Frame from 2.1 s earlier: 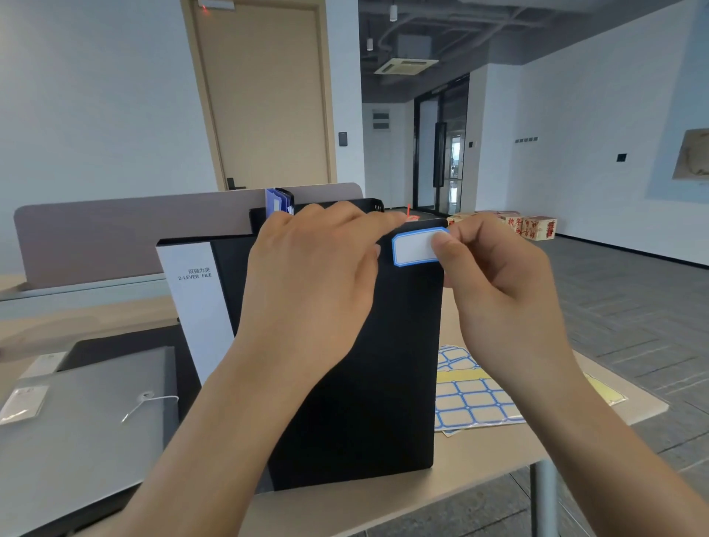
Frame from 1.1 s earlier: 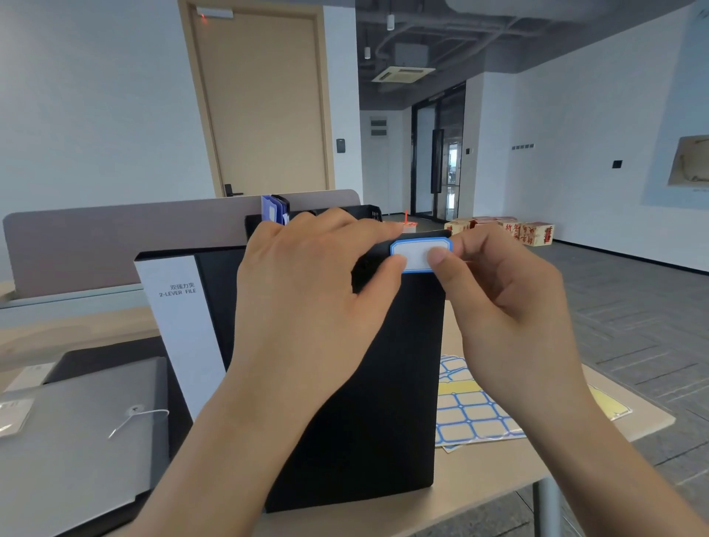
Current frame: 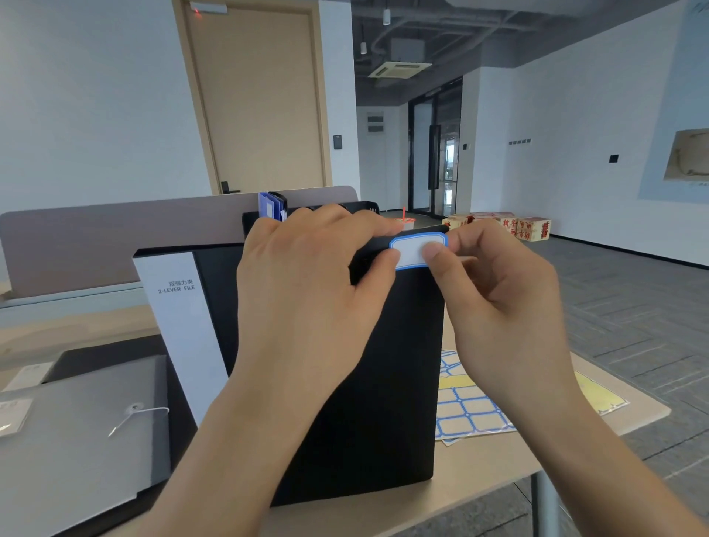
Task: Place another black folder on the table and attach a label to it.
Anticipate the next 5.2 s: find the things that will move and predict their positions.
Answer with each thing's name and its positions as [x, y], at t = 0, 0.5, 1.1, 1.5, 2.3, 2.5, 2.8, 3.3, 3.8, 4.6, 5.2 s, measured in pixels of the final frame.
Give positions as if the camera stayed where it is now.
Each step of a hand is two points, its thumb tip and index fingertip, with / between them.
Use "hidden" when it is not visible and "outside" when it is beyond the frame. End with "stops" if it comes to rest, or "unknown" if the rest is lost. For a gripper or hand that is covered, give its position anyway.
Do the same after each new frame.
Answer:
black lever file folder: [349, 376] [351, 383] [351, 378] [360, 380] [359, 390] [354, 387] [359, 388] [361, 387] [374, 392] [321, 385] [331, 371]
blue-bordered white label: [418, 250] [416, 250] [417, 247] [421, 250] [419, 252] [420, 251] [420, 251] [421, 253] [430, 255] [405, 252] [404, 244]
left hand: [396, 244]/[401, 215] [396, 242]/[400, 215] [402, 238]/[393, 218] [406, 233]/[397, 223] [405, 254]/[396, 225] [400, 256]/[396, 224] [411, 235]/[396, 223] [406, 228]/[397, 229] [407, 228]/[398, 234] [263, 371]/[150, 326] [291, 399]/[189, 363]
right hand: [433, 244]/[437, 266] [432, 241]/[442, 261] [449, 248]/[474, 235] [448, 230]/[473, 218] [437, 260]/[460, 231] [434, 251]/[445, 237] [435, 248]/[439, 261] [431, 239]/[444, 270] [442, 252]/[446, 267] [410, 343]/[404, 330] [403, 402]/[406, 378]

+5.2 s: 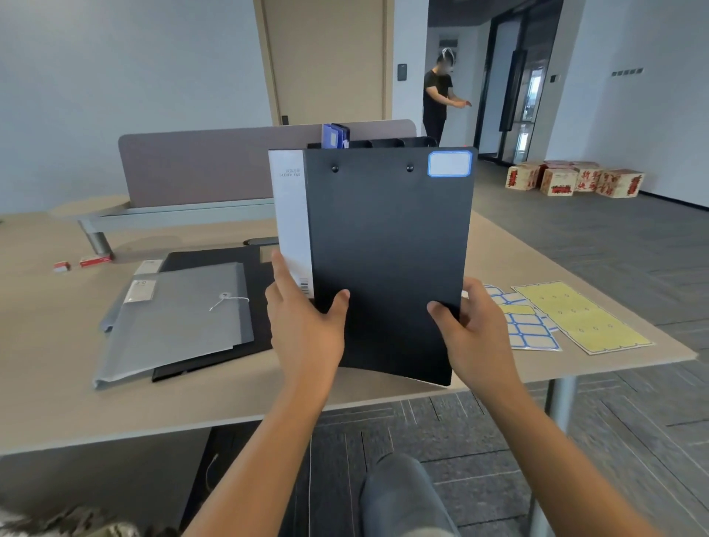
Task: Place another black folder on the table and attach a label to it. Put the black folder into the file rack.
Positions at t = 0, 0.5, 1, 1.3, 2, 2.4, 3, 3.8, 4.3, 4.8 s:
black lever file folder: [379, 264] [447, 208] [427, 149] [387, 145] [332, 154] [333, 157] [334, 180] [344, 183] stops
blue-bordered white label: [450, 164] [532, 78] [464, 41] [409, 49] [326, 79] [318, 88] [321, 130] [310, 134] stops
left hand: [345, 289]/[274, 253] [404, 240]/[354, 206] [372, 245]/[348, 221] [353, 258]/[335, 228] [342, 268]/[325, 232] [341, 273]/[324, 235] [339, 272]/[323, 236] [318, 276]/[303, 247] [171, 344]/[146, 328] [135, 352]/[109, 351]
right hand: [433, 303]/[439, 285] [490, 247]/[491, 232] [449, 190]/[454, 177] [402, 176]/[410, 168] [344, 181]/[349, 166] [336, 184]/[343, 168] [337, 217]/[341, 203] [332, 237]/[334, 222] [217, 329]/[232, 303] [187, 353]/[218, 327]

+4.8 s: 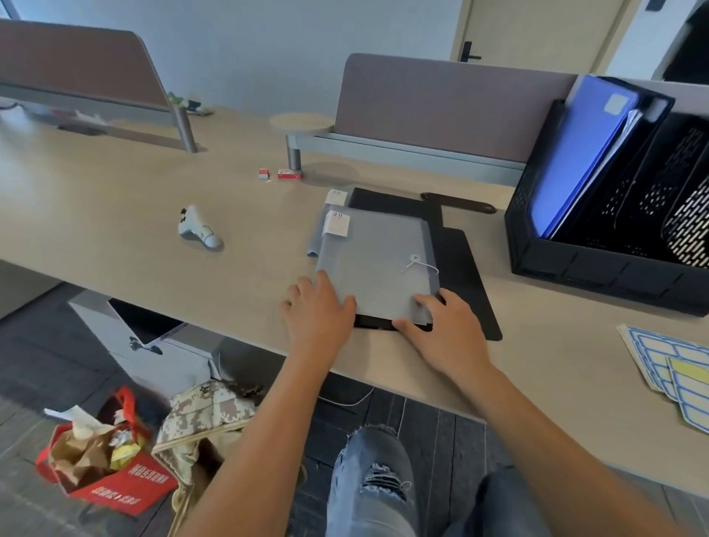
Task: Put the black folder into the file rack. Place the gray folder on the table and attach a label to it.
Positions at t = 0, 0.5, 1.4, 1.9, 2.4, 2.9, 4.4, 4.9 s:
gray translucent folder: [377, 264] [376, 266] [537, 342] [570, 377] [549, 380] stops
sheet of blue-bordered labels: [693, 393] [693, 393] [693, 393] [693, 393] [693, 393] [680, 408] [694, 408] outside
left hand: [348, 295]/[324, 284] [340, 291]/[323, 259] [502, 384]/[484, 329] [583, 418]/[566, 374] [691, 423]/[653, 394] outside/[674, 356] [702, 376]/[699, 361] outside
right hand: [393, 314]/[415, 293] [396, 314]/[421, 304] [601, 419]/[632, 370] [649, 462]/[668, 417] outside outside outside outside

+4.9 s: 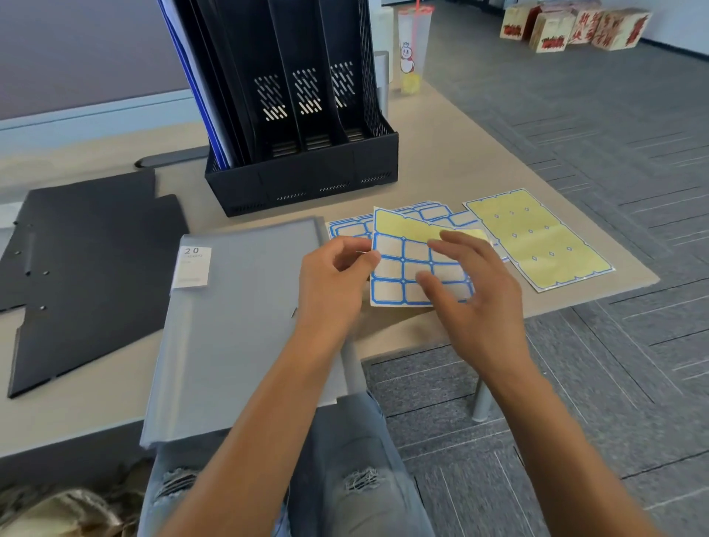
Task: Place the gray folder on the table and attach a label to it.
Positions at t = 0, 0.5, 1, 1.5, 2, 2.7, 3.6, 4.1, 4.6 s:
gray translucent folder: [253, 321] [253, 321] [253, 321] [253, 321] [253, 321] [253, 321] [253, 321] [253, 321] [237, 348]
sheet of blue-bordered labels: [427, 264] [433, 278] [422, 280] [423, 278] [418, 279] [425, 262] [438, 269] stops
blue-bordered white label: [388, 245] [390, 256] [383, 267] [378, 270] [376, 269] [448, 236] [312, 292] [285, 312] [282, 360]
left hand: [374, 255]/[376, 249] [366, 282]/[371, 269] [359, 293]/[376, 273] [353, 297]/[374, 272] [369, 285]/[370, 280] [370, 246]/[368, 243] [297, 299]/[307, 294] [236, 347]/[214, 317] [228, 407]/[212, 386]
right hand: [424, 274]/[432, 244] [381, 277]/[385, 246] [379, 276]/[380, 260] [380, 271]/[379, 263] [384, 268]/[383, 270] [460, 240]/[455, 246] [340, 303]/[336, 285] [298, 306]/[299, 317] [296, 350]/[296, 362]

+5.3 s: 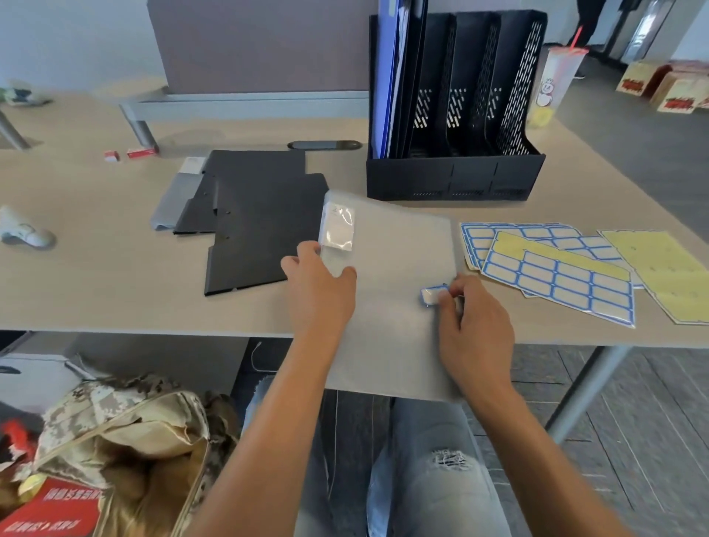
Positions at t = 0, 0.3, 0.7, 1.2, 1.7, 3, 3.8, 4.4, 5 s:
gray translucent folder: [390, 293] [401, 275] [415, 154] [425, 171] [422, 183] stops
blue-bordered white label: [436, 296] [455, 269] [506, 141] [521, 93] [523, 80] [525, 98] [557, 84] [553, 60] [551, 60]
left hand: [349, 266]/[322, 248] [347, 258]/[325, 222] [311, 144]/[287, 102] [373, 91]/[288, 4] [475, 33]/[499, 7] [486, 32]/[562, 19] [510, 33]/[563, 18] [490, 38]/[561, 21] [487, 41]/[557, 25]
right hand: [448, 293]/[450, 299] [471, 267]/[469, 273] [530, 137]/[527, 150] [545, 88]/[540, 107] [544, 72]/[533, 92] [550, 92]/[535, 112] [590, 81]/[576, 94] [583, 58]/[574, 70] [580, 59]/[568, 73]

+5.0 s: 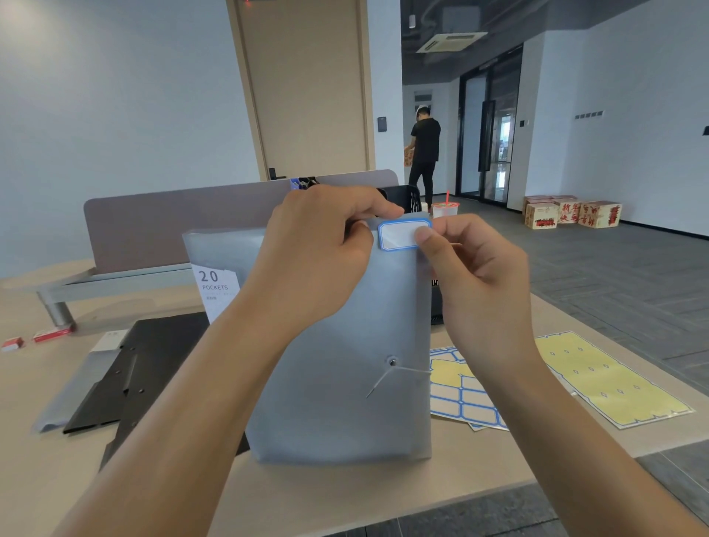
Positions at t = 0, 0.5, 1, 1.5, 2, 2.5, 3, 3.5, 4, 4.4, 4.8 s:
left hand: [350, 227]/[399, 213] [352, 227]/[400, 212] [353, 227]/[401, 214] [375, 229]/[403, 214] [380, 236]/[400, 213] [378, 238]/[400, 215] [379, 237]/[400, 214] [376, 238]/[399, 214] [384, 228]/[392, 222] [388, 228]/[392, 222] [394, 229]/[391, 225]
right hand: [425, 231]/[419, 242] [422, 232]/[417, 243] [423, 230]/[417, 242] [422, 232]/[416, 242] [423, 233]/[419, 244] [420, 235]/[418, 239] [418, 233]/[422, 240] [430, 232]/[432, 220] [422, 232]/[426, 231] [419, 244]/[423, 249] [420, 246]/[423, 251]

